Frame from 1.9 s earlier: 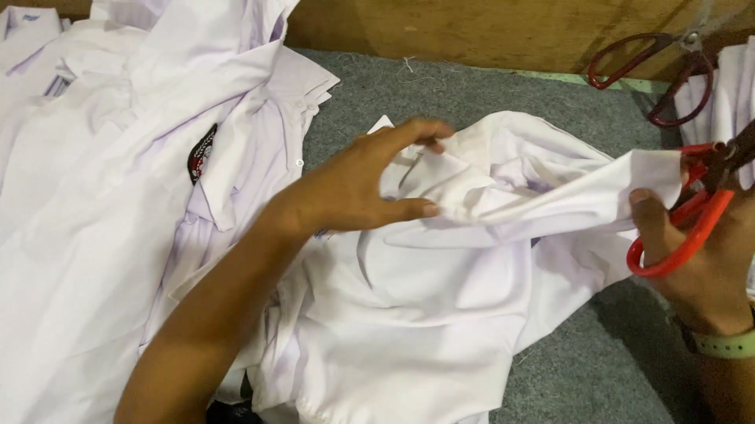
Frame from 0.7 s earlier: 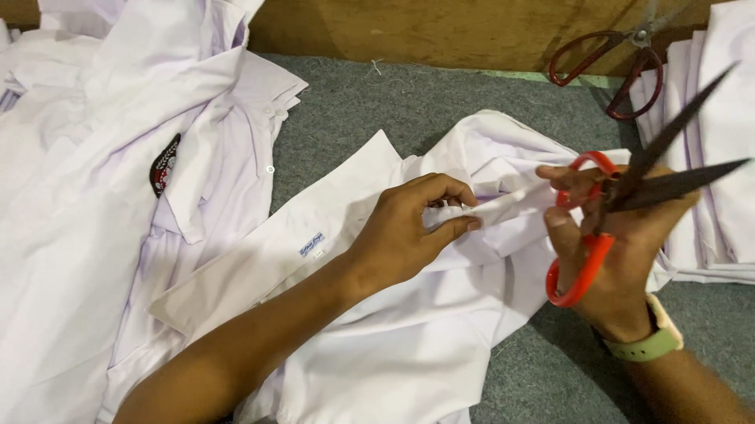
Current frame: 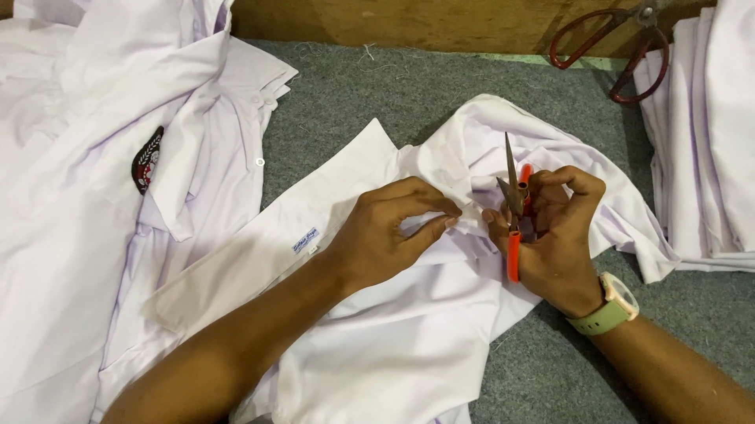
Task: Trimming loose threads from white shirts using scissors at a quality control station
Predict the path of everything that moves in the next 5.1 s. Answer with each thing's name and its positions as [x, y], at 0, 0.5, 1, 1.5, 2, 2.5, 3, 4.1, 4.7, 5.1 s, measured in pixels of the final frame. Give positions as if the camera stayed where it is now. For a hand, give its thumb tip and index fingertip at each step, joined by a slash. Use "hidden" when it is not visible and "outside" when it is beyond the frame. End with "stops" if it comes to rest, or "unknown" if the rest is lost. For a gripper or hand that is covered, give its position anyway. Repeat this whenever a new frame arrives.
white collared shirt: [431, 280] [434, 278] [440, 273] [443, 278] [446, 272] [425, 262] [416, 252] [403, 253] [415, 224] [403, 243]
scissors with bright red handles: [517, 212] [522, 223] [523, 224] [559, 231] [580, 210] [510, 249] [466, 334] [466, 317] [470, 265] [484, 234]
left hand: [452, 222]/[458, 211] [436, 210]/[435, 197] [449, 231]/[454, 228] [442, 250]/[440, 231] [419, 242]/[433, 227] [333, 172]/[324, 176] [319, 154]/[312, 164] [312, 176]/[304, 175] [347, 120]/[333, 105] [272, 187]/[271, 177]
right hand: [492, 217]/[544, 187] [494, 224]/[551, 196] [492, 236]/[556, 204] [511, 223]/[570, 203] [532, 209]/[603, 186] [492, 266]/[537, 210] [470, 331]/[440, 295] [470, 325]/[442, 275] [488, 285]/[470, 229] [499, 259]/[492, 199]

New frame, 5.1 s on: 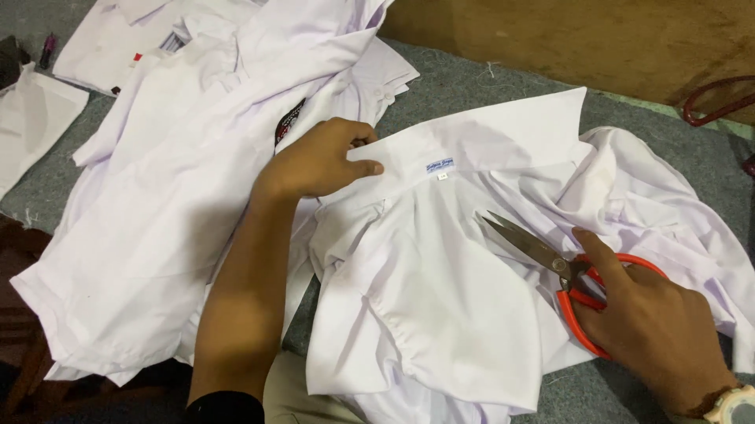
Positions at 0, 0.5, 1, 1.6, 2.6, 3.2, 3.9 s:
white collared shirt: [484, 253] [483, 247] [486, 247] [483, 245] [545, 268] [550, 265] [554, 265]
scissors with bright red handles: [563, 270] [566, 264] [587, 258] [590, 261] [632, 315] [644, 308] [627, 303]
left hand: [381, 171]/[380, 163] [376, 143]/[379, 121] [397, 154]/[409, 124] [425, 210]/[457, 172] [522, 309]/[552, 204] [522, 291]/[544, 193] [528, 292]/[546, 198]
right hand: [572, 298]/[581, 237] [577, 296]/[588, 238] [584, 284]/[605, 224] [597, 281]/[601, 240] [532, 335]/[586, 288] [558, 316]/[600, 282] [554, 319]/[580, 279]

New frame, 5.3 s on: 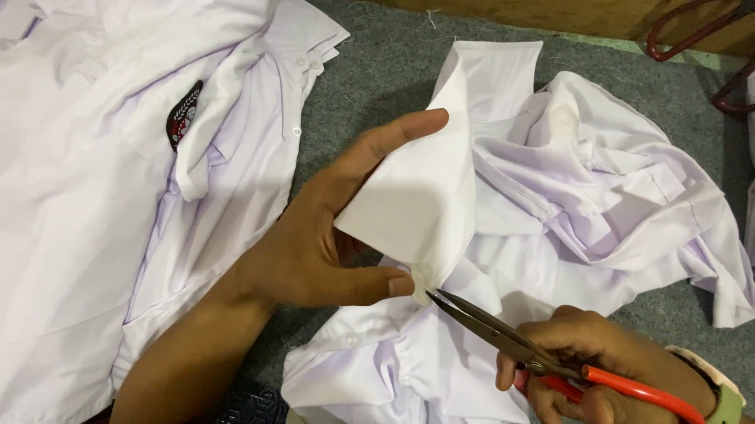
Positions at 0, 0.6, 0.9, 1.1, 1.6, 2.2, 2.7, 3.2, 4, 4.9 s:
white collared shirt: [495, 241] [495, 242] [497, 241] [494, 240] [494, 240] [497, 243] [497, 237] [500, 230] [514, 229] [512, 223]
scissors with bright red handles: [537, 363] [538, 362] [539, 358] [532, 357] [521, 360] [522, 358] [553, 326] [541, 315] [541, 317] [564, 306]
left hand: [415, 280]/[436, 118] [413, 288]/[426, 114] [415, 283]/[419, 115] [414, 280]/[415, 111] [423, 279]/[420, 106] [427, 282]/[432, 113] [431, 282]/[429, 111] [446, 286]/[424, 115] [456, 286]/[425, 119] [453, 270]/[422, 120]
right hand: [597, 392]/[507, 395] [585, 371]/[507, 397] [594, 369]/[508, 399] [590, 374]/[502, 390] [502, 379]/[484, 383] [543, 387]/[473, 373] [510, 358]/[536, 284] [500, 329]/[538, 259] [496, 327]/[539, 256] [514, 327]/[556, 246]

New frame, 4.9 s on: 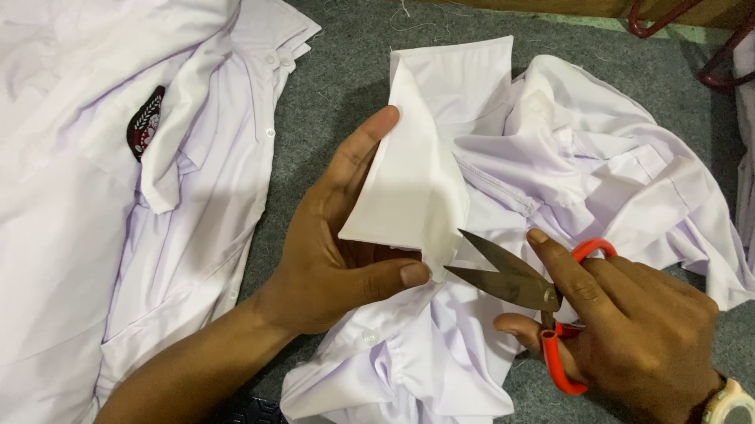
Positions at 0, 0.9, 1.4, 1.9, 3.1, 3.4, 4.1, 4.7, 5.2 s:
white collared shirt: [484, 218] [487, 217] [482, 237] [486, 239] [483, 251] [487, 247] [516, 256] [519, 270] [520, 255]
scissors with bright red handles: [547, 298] [564, 297] [577, 265] [558, 298] [544, 302] [549, 299] [751, 204] [693, 200] [710, 266]
left hand: [422, 271]/[388, 114] [427, 273]/[390, 115] [410, 256]/[398, 103] [422, 245]/[424, 177] [458, 266]/[421, 266] [452, 262]/[423, 262] [367, 175]/[360, 166] [397, 230]/[394, 194] [417, 227]/[420, 210]
right hand: [498, 322]/[537, 236] [507, 309]/[559, 229] [532, 283]/[573, 221] [521, 315]/[528, 240] [489, 340]/[504, 258] [493, 335]/[505, 256] [668, 223]/[709, 167] [640, 208]/[711, 166] [691, 226]/[692, 216]

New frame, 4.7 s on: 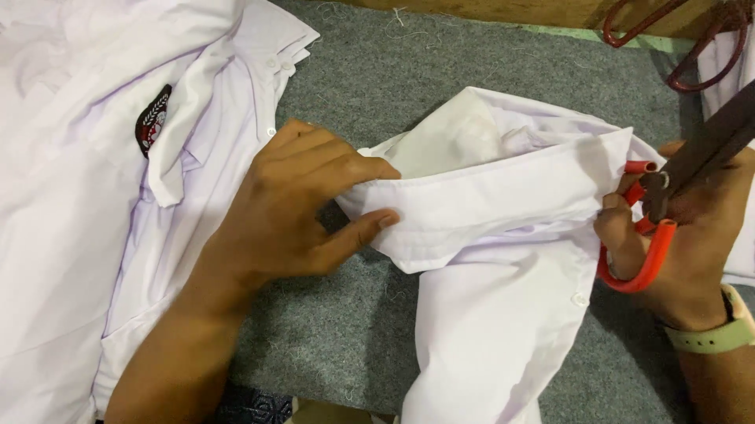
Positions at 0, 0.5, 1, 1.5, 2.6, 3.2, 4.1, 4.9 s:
white collared shirt: [507, 253] [508, 244] [504, 238] [504, 256] [499, 229] [496, 235] [504, 249] [516, 251]
scissors with bright red handles: [661, 188] [680, 254] [581, 258] [560, 255] [546, 267] [611, 236] [689, 173] [736, 159]
left hand: [396, 213]/[392, 180] [414, 210]/[417, 194] [407, 202]/[413, 198] [421, 243]/[411, 183] [424, 251]/[401, 176] [428, 243]/[405, 179] [349, 179]/[366, 113] [338, 134]/[320, 119]
right hand: [615, 198]/[674, 157] [662, 217]/[663, 209] [585, 261]/[622, 213] [562, 243]/[582, 217] [550, 273]/[567, 230] [564, 241]/[632, 188] [615, 183]/[672, 141] [649, 163]/[707, 127]

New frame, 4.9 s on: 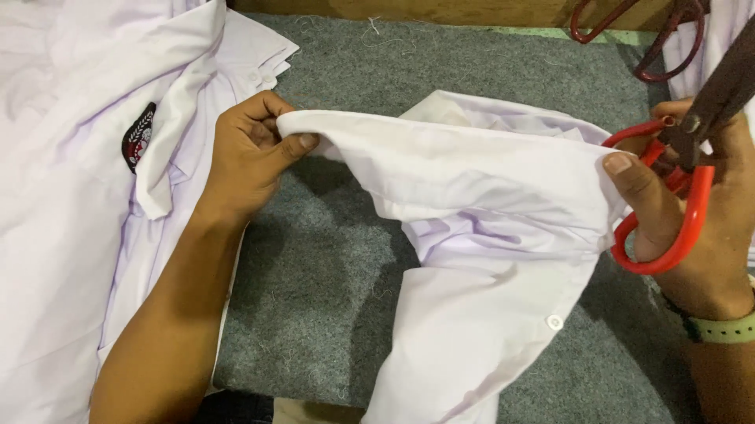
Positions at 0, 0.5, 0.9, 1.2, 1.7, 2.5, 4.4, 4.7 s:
white collared shirt: [490, 241] [502, 244] [501, 248] [502, 235] [510, 242] [508, 249] [542, 389] [495, 224]
scissors with bright red handles: [687, 141] [700, 121] [712, 122] [708, 121] [679, 125] [677, 126] hidden hidden
left hand: [315, 140]/[298, 127] [279, 126]/[299, 122] [259, 139]/[258, 109] [266, 104]/[229, 66] [404, 227]/[403, 216] [309, 133]/[300, 109] [250, 240]/[271, 148] [329, 74]/[340, 48]
right hand: [608, 151]/[660, 114] [632, 131]/[686, 98] [648, 125]/[705, 88] [648, 125]/[696, 91] [623, 134]/[677, 103] [620, 132]/[678, 104] unknown

